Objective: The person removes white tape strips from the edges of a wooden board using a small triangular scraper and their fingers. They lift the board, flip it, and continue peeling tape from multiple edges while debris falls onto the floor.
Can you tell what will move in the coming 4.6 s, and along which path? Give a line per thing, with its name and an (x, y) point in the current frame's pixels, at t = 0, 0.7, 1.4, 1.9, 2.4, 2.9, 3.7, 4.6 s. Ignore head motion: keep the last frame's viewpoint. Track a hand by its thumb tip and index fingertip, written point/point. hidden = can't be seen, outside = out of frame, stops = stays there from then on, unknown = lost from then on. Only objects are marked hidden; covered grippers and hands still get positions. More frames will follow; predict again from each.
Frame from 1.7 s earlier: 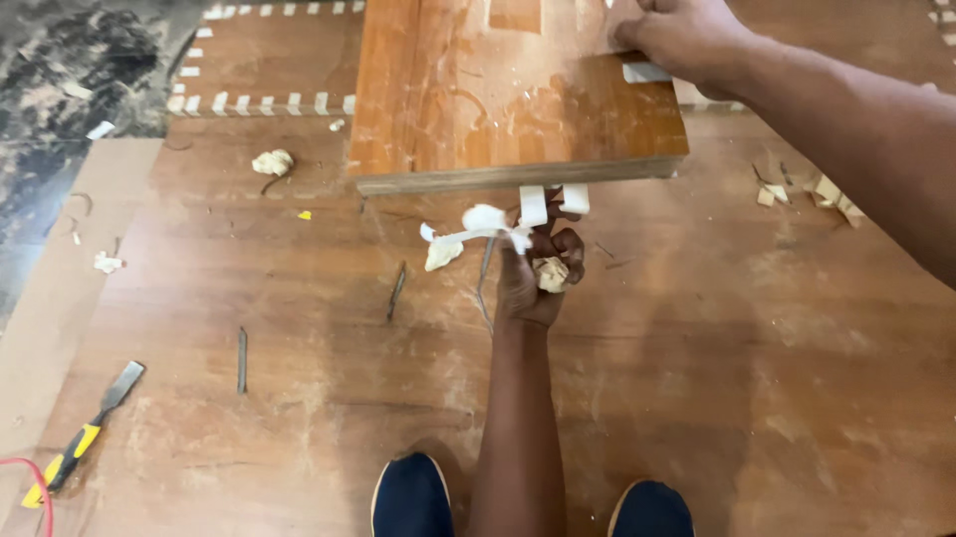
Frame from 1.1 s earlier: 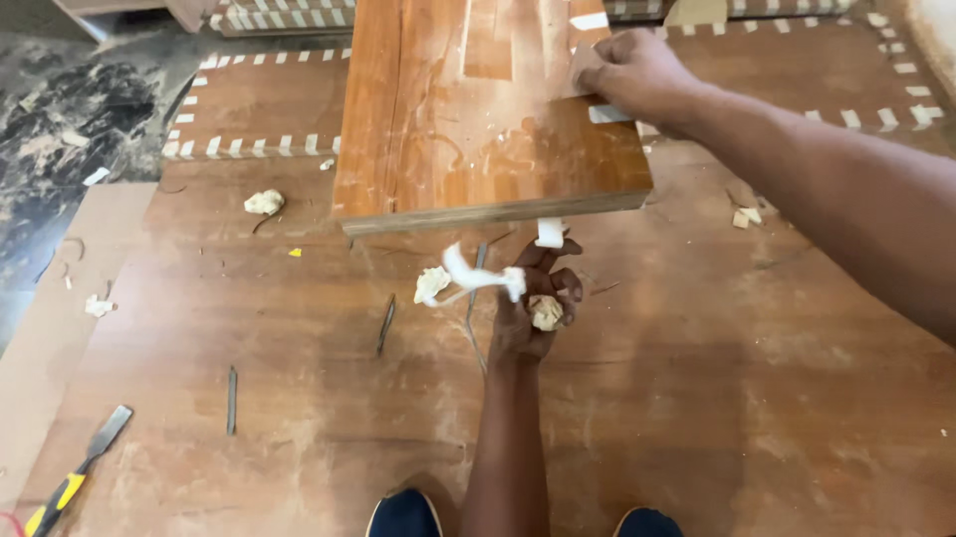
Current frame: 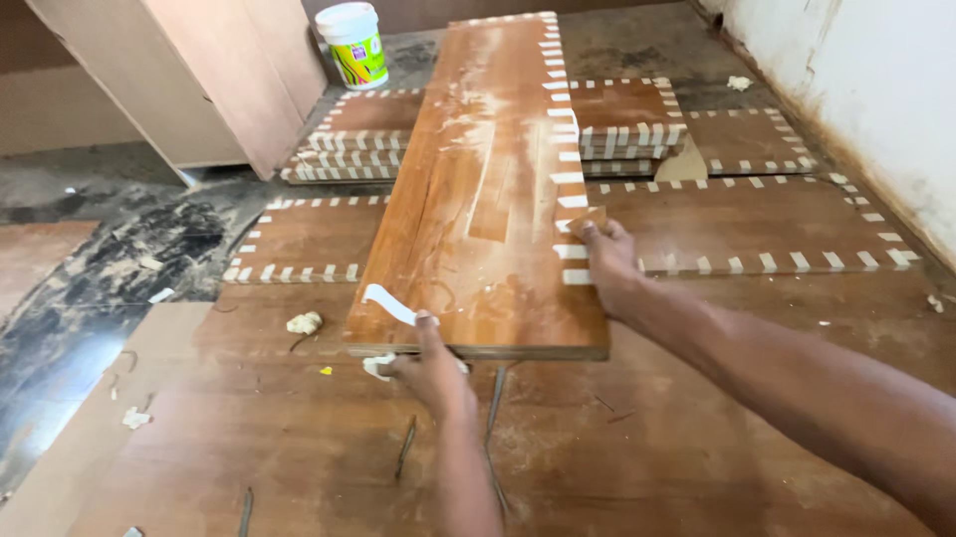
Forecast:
long wooden board with taped edges: (493, 149) (469, 160) (449, 152) (446, 125) (492, 142) (513, 136) (506, 142) (510, 153)
small brown triangular scraper: (589, 222) (423, 269) (437, 253) (544, 233) (546, 358) hidden hidden hidden
crumpled wad of white tape strips: (391, 336) (244, 301) (193, 199) (420, 153) (453, 180) (411, 171) (415, 160) (417, 166)
left hand: (421, 313)/(394, 338) (268, 264)/(274, 293) (221, 202)/(212, 230) (428, 179)/(387, 147) (431, 215)/(433, 191) (385, 217)/(404, 171) (389, 200)/(401, 162) (390, 214)/(404, 171)
right hand: (585, 227)/(578, 230) (427, 268)/(418, 269) (432, 239)/(433, 250) (540, 195)/(546, 208) (563, 219)/(552, 234) (538, 153)/(532, 179) (567, 151)/(564, 155) (571, 164)/(570, 169)

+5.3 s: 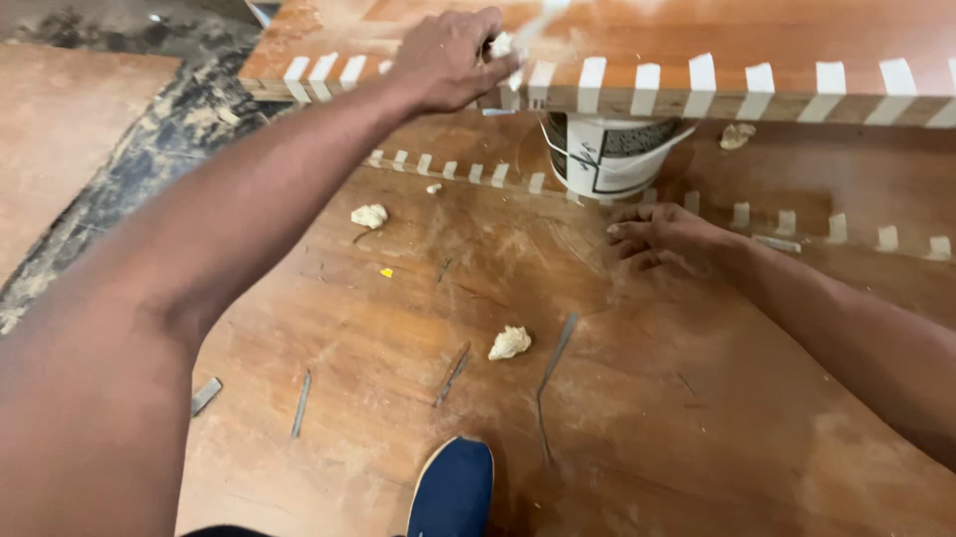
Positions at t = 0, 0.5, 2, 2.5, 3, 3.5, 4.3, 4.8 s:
long wooden board with taped edges: (657, 37) (545, 11) stops
small brown triangular scraper: hidden hidden hidden (461, 203) (351, 5) (341, 29) (301, 12) (282, 17)
left hand: (521, 68)/(487, 50) (628, 186)/(619, 150) (482, 219)/(471, 213) (404, 210)/(409, 208) (272, 138)/(270, 140) (267, 54)/(271, 52) (312, 85)/(294, 47) (294, 67)/(269, 36)
right hand: (613, 224)/(608, 224) (640, 120)/(609, 134) (631, 293)/(656, 285) (490, 231)/(493, 217) (390, 24)/(395, 27) (375, 45)/(381, 44) (329, 30)/(327, 19) (318, 32)/(310, 23)

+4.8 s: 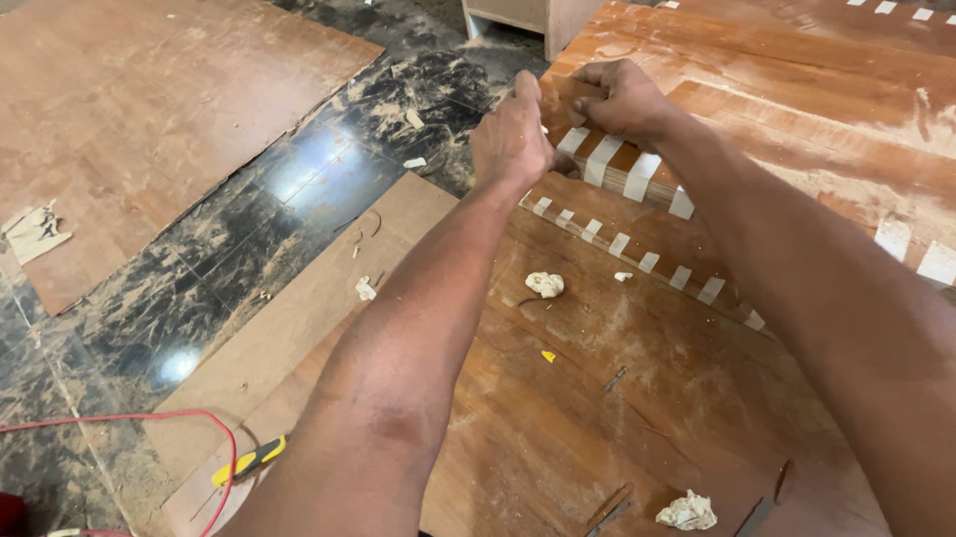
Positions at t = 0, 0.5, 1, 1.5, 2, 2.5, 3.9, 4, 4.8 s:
small brown triangular scraper: (572, 95) (587, 94) (646, 91) (647, 97) (642, 102) (648, 102) (622, 100) (632, 90) (714, 113)
crumpled wad of white tape strips: hidden hidden hidden hidden hidden hidden (574, 125) (580, 125) (595, 152)
left hand: (542, 139)/(529, 102) (547, 147)/(547, 101) (573, 121)/(577, 119) (565, 144)/(555, 160) (548, 183)/(529, 198) (607, 174)/(592, 127) (610, 174)/(583, 131) (609, 170)/(596, 128) (583, 170)/(588, 176)
right hand: (579, 105)/(569, 92) (592, 100)/(582, 85) (646, 98)/(645, 82) (647, 108)/(640, 95) (643, 114)/(642, 95) (643, 112)/(638, 103) (622, 106)/(618, 94) (630, 92)/(625, 84) (716, 119)/(712, 111)

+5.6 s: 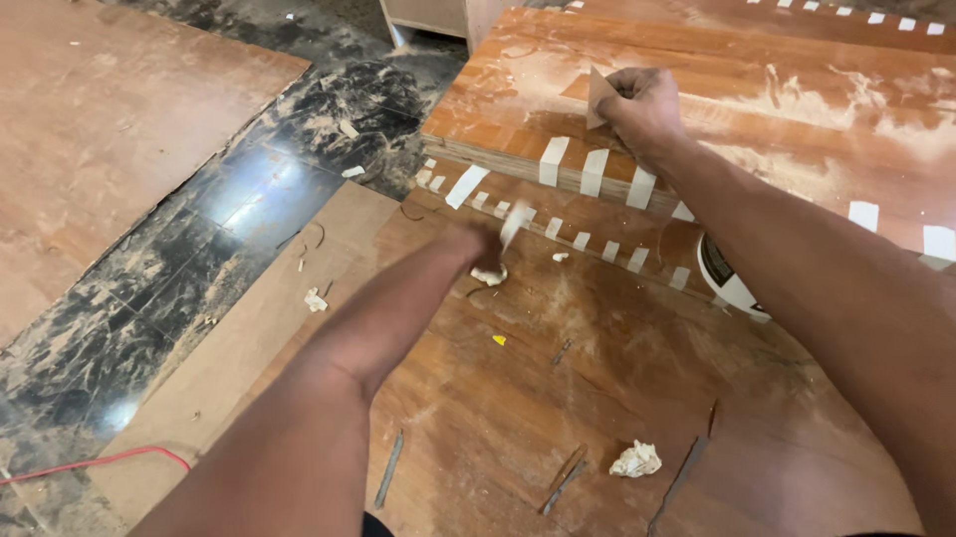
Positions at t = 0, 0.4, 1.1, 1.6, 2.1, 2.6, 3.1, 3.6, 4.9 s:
small brown triangular scraper: (599, 98) (597, 102) (585, 110) (574, 112) (570, 111) (585, 95) (621, 104) (620, 115) (619, 124)
crumpled wad of white tape strips: (508, 231) (425, 229) (527, 226) (515, 187) (504, 160) (530, 131) (532, 175) (534, 219) (556, 239)
left hand: (516, 262)/(510, 232) (454, 185)/(458, 204) (529, 234)/(529, 227) (536, 193)/(525, 207) (517, 167)/(522, 152) (537, 143)/(529, 140) (532, 129)/(540, 135) (542, 227)/(524, 227) (585, 211)/(570, 204)
right hand: (603, 108)/(597, 97) (599, 110)/(592, 98) (585, 119)/(580, 105) (575, 119)/(571, 106) (570, 115)/(565, 108) (587, 92)/(594, 96) (622, 107)/(625, 107) (620, 123)/(621, 112) (614, 125)/(612, 111)

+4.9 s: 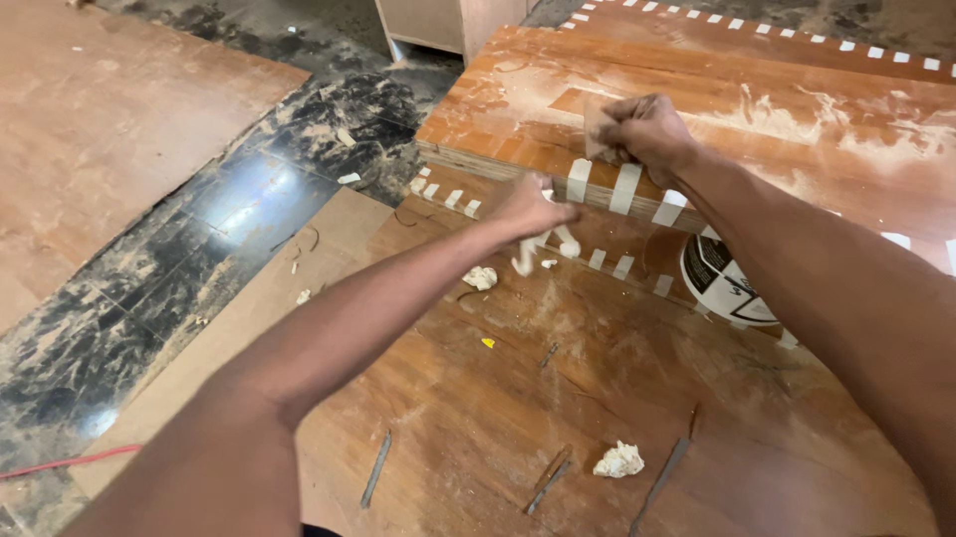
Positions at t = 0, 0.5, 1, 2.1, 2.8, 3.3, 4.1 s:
small brown triangular scraper: (597, 130) (618, 110) (641, 124) (627, 125) (647, 123) (670, 137) (675, 136)
crumpled wad of white tape strips: (538, 239) (529, 195) hidden (597, 275) (572, 203) (551, 204) (535, 344)
left hand: (565, 212)/(551, 206) (550, 158)/(561, 130) (557, 142)/(557, 150) (602, 247)/(595, 254) (589, 160)/(610, 148) (599, 174)/(579, 184) (572, 320)/(562, 318)
right hand: (593, 131)/(592, 117) (616, 104)/(630, 111) (639, 127)/(640, 127) (636, 138)/(627, 129) (649, 123)/(670, 125) (674, 134)/(675, 136) (681, 138)/(676, 132)

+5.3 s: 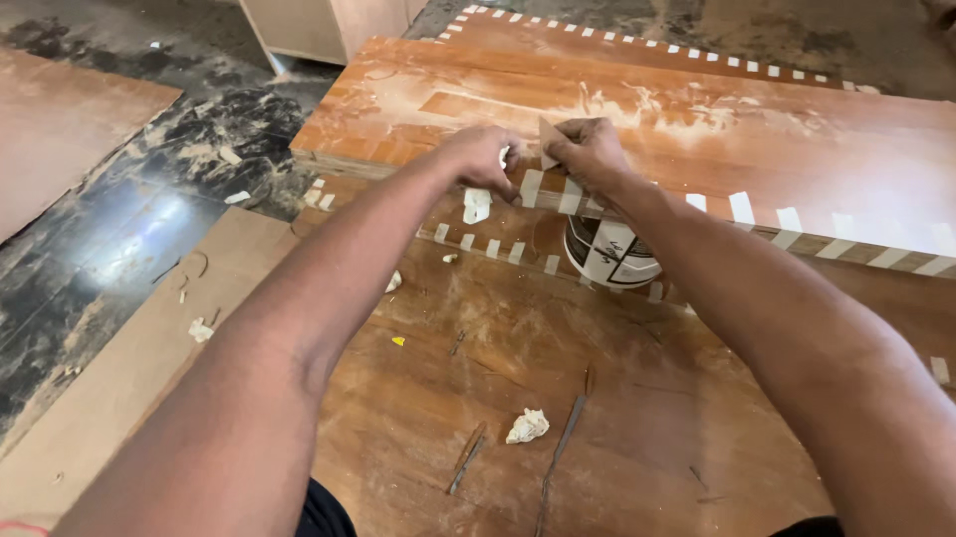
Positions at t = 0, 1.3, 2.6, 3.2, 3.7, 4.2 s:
small brown triangular scraper: (551, 143) (596, 147) (601, 147) (642, 142) (643, 151) (648, 154)
crumpled wad of white tape strips: (480, 197) (482, 284) (544, 197) (565, 195) (545, 241) (545, 292)
left hand: (513, 202)/(503, 168) (519, 249)/(512, 242) (559, 165)/(558, 168) (562, 147)/(566, 161) (571, 199)/(560, 204) (559, 261)/(547, 254)
right hand: (551, 148)/(547, 147) (595, 154)/(593, 148) (600, 153)/(598, 149) (642, 136)/(645, 141) (643, 152)/(642, 145) (648, 150)/(647, 151)

